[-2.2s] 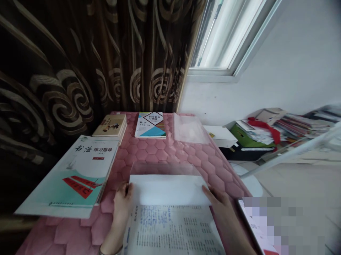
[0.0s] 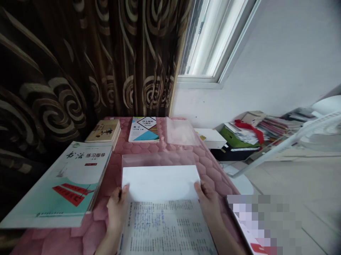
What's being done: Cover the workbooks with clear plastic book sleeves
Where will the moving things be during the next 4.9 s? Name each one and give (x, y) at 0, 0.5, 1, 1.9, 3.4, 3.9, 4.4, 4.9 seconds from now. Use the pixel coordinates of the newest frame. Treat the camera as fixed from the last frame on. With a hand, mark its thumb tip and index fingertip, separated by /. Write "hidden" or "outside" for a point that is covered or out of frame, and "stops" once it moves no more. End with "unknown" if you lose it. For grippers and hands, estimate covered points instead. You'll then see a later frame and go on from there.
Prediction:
white and tan Chinese workbook: (162, 210) (161, 210) (162, 210) (162, 208) (163, 206) (162, 205) stops
left hand: (128, 185)/(126, 196) (127, 186)/(126, 195) (127, 186)/(126, 194) (128, 186)/(127, 191) stops

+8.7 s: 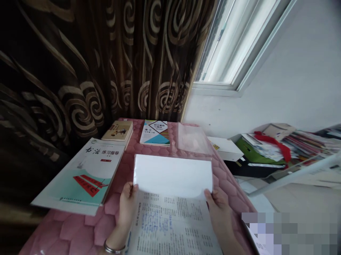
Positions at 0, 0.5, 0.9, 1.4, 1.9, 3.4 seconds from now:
left hand: (138, 184)/(137, 188) (176, 164)/(178, 157) (188, 150)/(188, 152) (182, 150)/(184, 152) (182, 150)/(184, 152) (182, 150)/(177, 152)
right hand: (205, 189)/(206, 195) (204, 185)/(203, 189) (210, 189)/(210, 191) (208, 184)/(206, 185) unknown

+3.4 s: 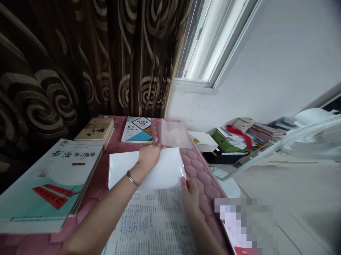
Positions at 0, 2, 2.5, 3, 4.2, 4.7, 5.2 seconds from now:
white and tan Chinese workbook: (150, 201) (150, 194) (149, 196) (148, 198) (149, 193) stops
clear plastic book sleeve: (149, 169) (152, 161) (151, 162) (149, 168) stops
left hand: (162, 147)/(158, 149) (118, 147)/(113, 146) (161, 247)/(162, 241) unknown
right hand: (182, 177)/(182, 184) (178, 168)/(179, 172) (178, 166)/(178, 170) (176, 168)/(177, 164) (169, 164)/(167, 161) (155, 154)/(160, 149) (165, 156)/(170, 150)

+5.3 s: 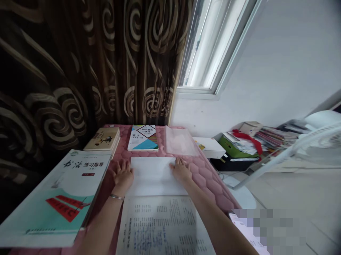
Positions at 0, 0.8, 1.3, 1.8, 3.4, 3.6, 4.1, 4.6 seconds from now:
white and tan Chinese workbook: (159, 205) (159, 201) (158, 202) (159, 204) (160, 210) (167, 207) (171, 206) hidden
clear plastic book sleeve: (156, 176) (161, 177) (156, 176) (156, 176) (160, 178) (177, 183) (196, 203) hidden
left hand: (130, 169)/(129, 163) (130, 183)/(131, 175) (130, 182)/(131, 174) (186, 183)/(183, 174) unknown
right hand: (172, 164)/(177, 158) (131, 160)/(139, 158) (155, 171)/(160, 171) (185, 172)/(185, 175) (182, 163)/(185, 165) (202, 178)/(202, 179) (226, 234)/(227, 233) unknown

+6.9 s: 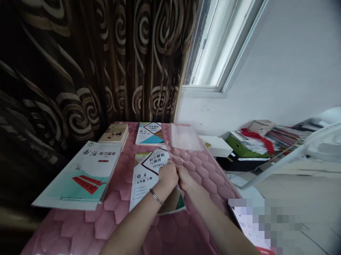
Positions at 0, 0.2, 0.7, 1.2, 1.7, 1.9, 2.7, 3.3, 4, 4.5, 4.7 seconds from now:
white and tan Chinese workbook: (155, 181) (155, 184) (159, 179) (161, 172) stops
clear plastic book sleeve: (155, 181) (155, 184) (159, 179) (161, 172) stops
left hand: (172, 171)/(173, 166) (176, 180)/(173, 173) (147, 173)/(148, 163) (148, 165)/(147, 157) (164, 184)/(165, 174) (143, 181)/(145, 171) (138, 188)/(145, 179) (152, 203)/(158, 204) (138, 202)/(148, 202) (135, 201)/(143, 200) (134, 192)/(137, 192)
right hand: (170, 162)/(166, 167) (171, 168)/(168, 176) (174, 167)/(171, 168) (175, 164)/(177, 160) (164, 175)/(161, 167) (173, 190)/(172, 178) (177, 205)/(172, 190) (158, 206)/(158, 205) (183, 204)/(178, 206) (187, 205)/(181, 204) (190, 193)/(187, 193)

